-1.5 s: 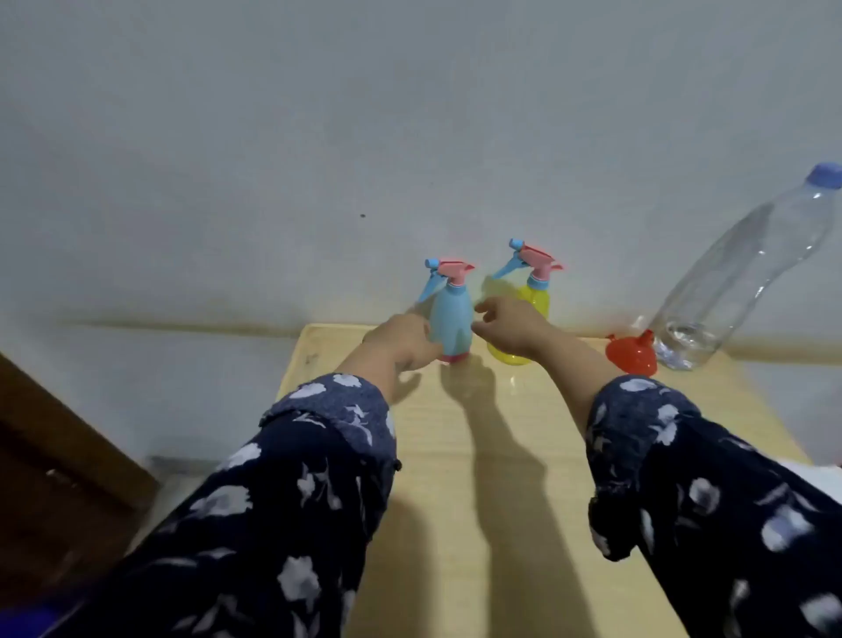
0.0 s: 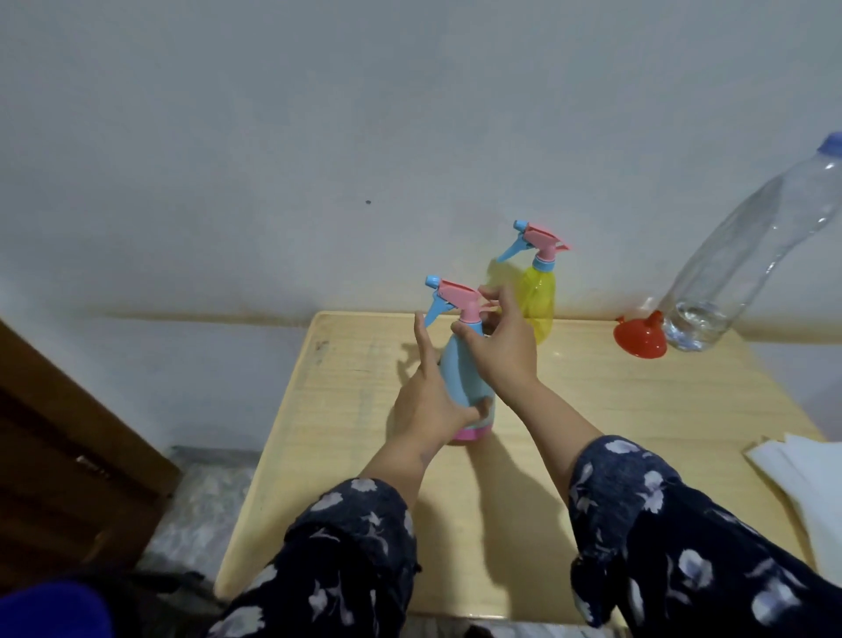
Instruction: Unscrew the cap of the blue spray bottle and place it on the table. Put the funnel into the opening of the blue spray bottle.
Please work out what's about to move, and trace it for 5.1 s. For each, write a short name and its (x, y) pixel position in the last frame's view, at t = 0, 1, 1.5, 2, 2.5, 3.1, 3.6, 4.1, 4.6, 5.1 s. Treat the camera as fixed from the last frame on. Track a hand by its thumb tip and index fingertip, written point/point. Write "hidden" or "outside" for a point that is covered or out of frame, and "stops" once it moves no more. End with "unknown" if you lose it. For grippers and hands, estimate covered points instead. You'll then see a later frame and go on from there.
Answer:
blue spray bottle body: (467, 385) (485, 419) (498, 405) (496, 393) (491, 412) (471, 444) (461, 461) (464, 462) (476, 456) (495, 447)
pink and blue spray nozzle: (462, 301) (497, 332) (505, 302) (527, 301) (521, 323) (642, 299) (545, 433) (539, 441) stops
left hand: (488, 403)/(416, 315) (511, 435)/(473, 360) (522, 429)/(490, 351) (513, 424)/(483, 340) (507, 437)/(472, 360) (490, 476)/(463, 399) (484, 492)/(447, 417) (488, 489)/(445, 413) (497, 473)/(445, 420) (494, 464)/(466, 420)
right hand: (454, 320)/(476, 293) (486, 348)/(505, 294) (481, 324)/(500, 317) (485, 319)/(504, 317) (493, 337)/(519, 339) (627, 327)/(655, 311) (554, 451)/(565, 430) (567, 450)/(576, 432) (628, 399)/(629, 383) (629, 348)/(661, 328)

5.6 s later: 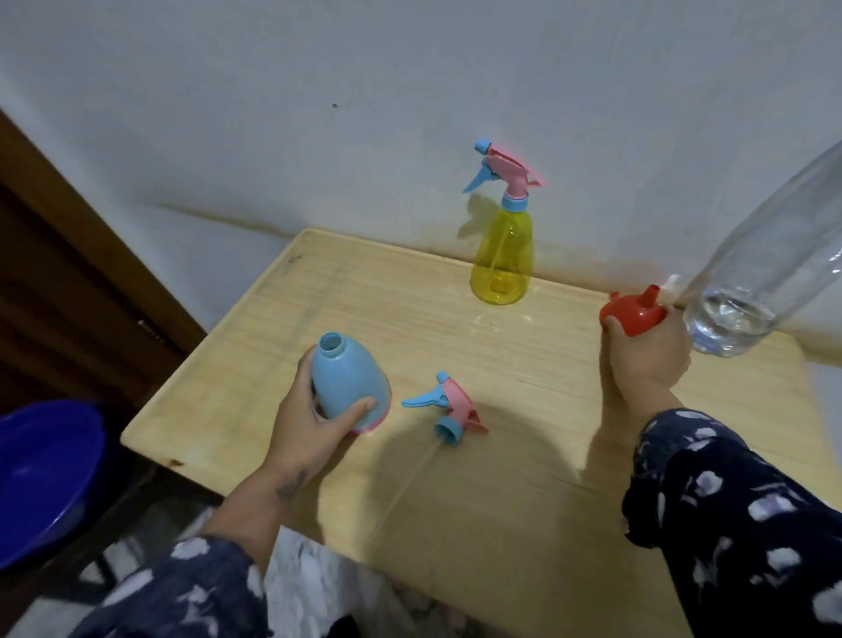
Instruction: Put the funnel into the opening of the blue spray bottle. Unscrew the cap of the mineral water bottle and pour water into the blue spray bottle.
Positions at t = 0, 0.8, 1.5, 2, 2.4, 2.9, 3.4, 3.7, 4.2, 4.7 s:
red funnel: (633, 313) (420, 324) (323, 309) (314, 317) (309, 315) (319, 323) stops
clear plastic water bottle: (783, 250) (783, 250) (783, 250) (783, 250) (783, 250) (783, 250) (783, 250) (833, 222) (828, 220) (778, 258)
left hand: (373, 405)/(335, 345) (369, 408)/(333, 347) (361, 413)/(338, 350) (362, 417)/(336, 351) (322, 430)/(330, 347) (354, 225)/(398, 205) (693, 296)/(700, 247) (796, 304)/(760, 213) (786, 300)/(785, 206) (729, 360)/(709, 247)
right hand: (607, 313)/(653, 305) (385, 348)/(428, 292) (254, 348)/(306, 275) (239, 342)/(303, 274) (235, 323)/(304, 264) (475, 307)/(494, 282) (816, 324)/outside (832, 272)/outside (797, 245)/outside (730, 297)/outside

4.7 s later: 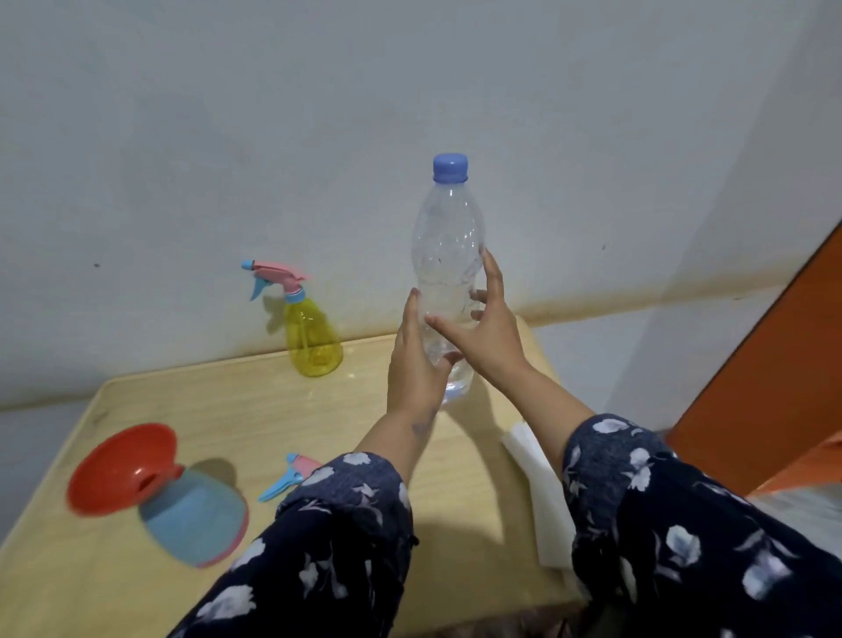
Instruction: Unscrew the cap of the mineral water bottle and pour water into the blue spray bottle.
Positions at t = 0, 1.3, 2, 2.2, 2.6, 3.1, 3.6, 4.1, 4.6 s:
clear plastic water bottle: (449, 283) (406, 416) (400, 417) (400, 414) (400, 409) (402, 403) (415, 394) (353, 409) (312, 519)
blue bottle cap: (450, 167) (388, 281) (381, 287) (391, 253) (473, 455) (482, 509) (484, 517) stops
left hand: (455, 351)/(412, 289) (435, 393)/(357, 301) (430, 400)/(355, 304) (429, 400)/(353, 303) (430, 400)/(354, 308) (428, 397)/(353, 312) (331, 457)/(324, 415) (193, 567)/(200, 555) (194, 523)/(136, 489)
right hand: (424, 317)/(481, 246) (375, 275)/(416, 279) (390, 294)/(369, 277) (413, 264)/(375, 242) (476, 455)/(475, 431) (467, 516)/(488, 466) (365, 460)/(456, 353) (324, 443)/(361, 338) (271, 559)/(210, 419)

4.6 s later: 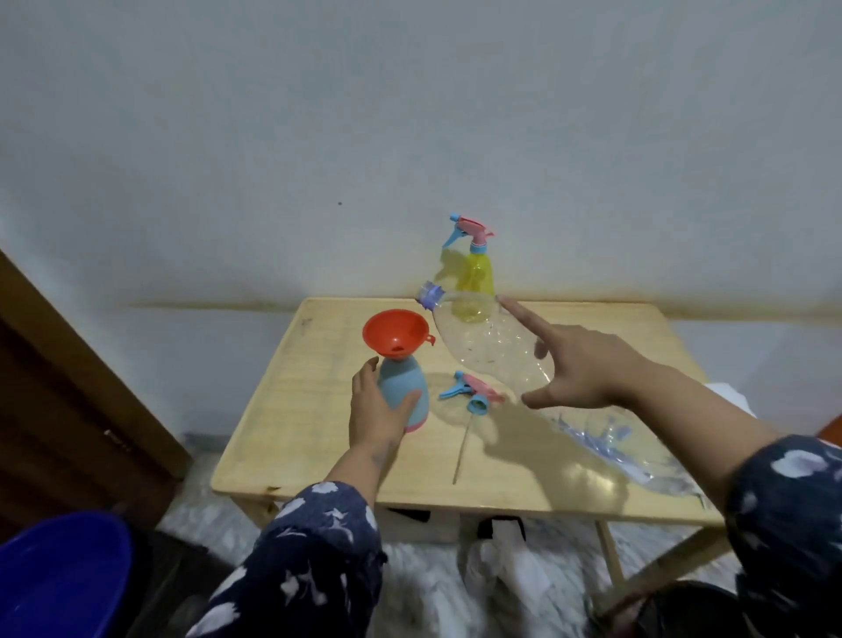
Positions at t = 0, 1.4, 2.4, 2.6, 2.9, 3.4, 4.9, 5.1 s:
clear plastic water bottle: (546, 380) (542, 393) (550, 392) (550, 392) (550, 391) (551, 387) (605, 308) (611, 297)
right hand: (520, 398)/(504, 291) (518, 412)/(474, 304) (517, 409)/(471, 298) (517, 408)/(469, 298) (516, 410)/(468, 298) (517, 406)/(471, 295) (568, 314)/(668, 268) (572, 311)/(667, 270)

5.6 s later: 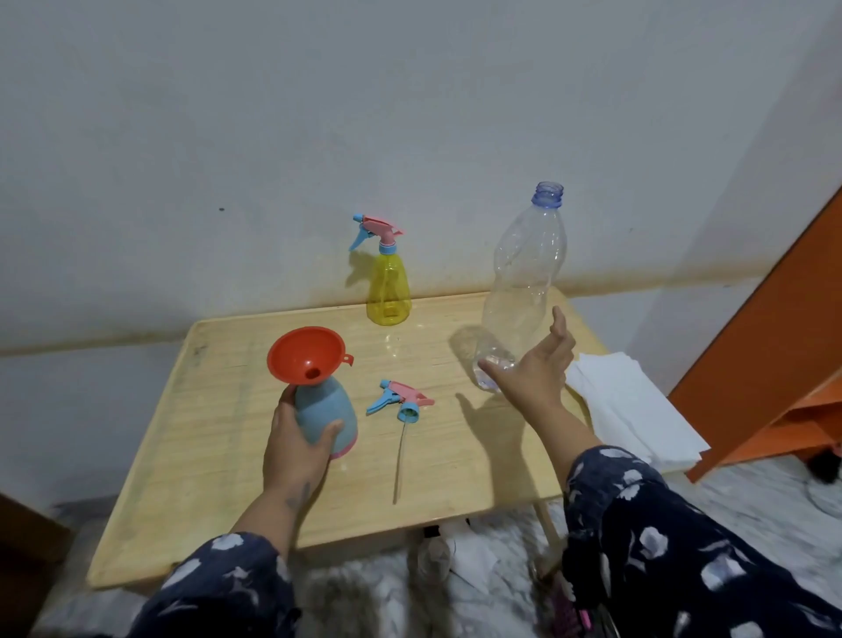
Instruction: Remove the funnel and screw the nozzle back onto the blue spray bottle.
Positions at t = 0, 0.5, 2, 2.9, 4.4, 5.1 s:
pink and blue spray nozzle: (403, 396) (403, 396) (403, 396) (385, 338) (293, 358) (291, 352)
red funnel: (308, 357) (308, 357) (431, 347) (452, 351) stops
right hand: (481, 358)/(554, 308) (285, 406)/(352, 324) (409, 353)/(459, 327) (390, 344)/(402, 330) (293, 372)/(314, 351) (294, 389)/(290, 327)

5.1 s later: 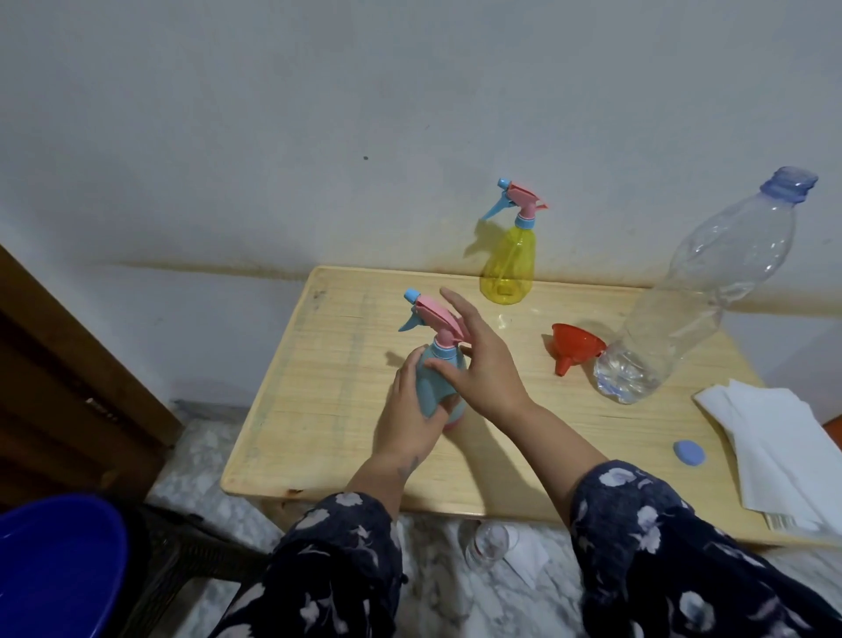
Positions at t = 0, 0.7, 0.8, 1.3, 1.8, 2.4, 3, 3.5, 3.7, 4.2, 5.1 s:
blue spray bottle body: (439, 384) (437, 385) (437, 384) (436, 385) (442, 382) (502, 430) (597, 593) (523, 586) (490, 577) (534, 547) (428, 366)
pink and blue spray nozzle: (437, 318) (448, 325) (446, 323) (446, 322) (455, 320) (525, 334) (591, 466) (495, 455) (459, 447) (537, 429) (430, 255)
left hand: (457, 397)/(424, 345) (459, 396)/(425, 344) (456, 397)/(425, 343) (459, 397)/(427, 346) (467, 405)/(437, 343) (490, 426)/(475, 381) (404, 452)/(416, 446) (372, 452)/(381, 443) (355, 454)/(364, 444) (360, 449)/(370, 438) (451, 389)/(417, 327)
right hand: (427, 356)/(436, 292) (427, 349)/(441, 302) (438, 351)/(436, 294) (437, 351)/(436, 291) (448, 349)/(442, 300) (503, 336)/(533, 286) (575, 445)/(567, 437) (481, 431)/(472, 429) (445, 425)/(438, 417) (524, 406)/(518, 404) (418, 257)/(462, 217)

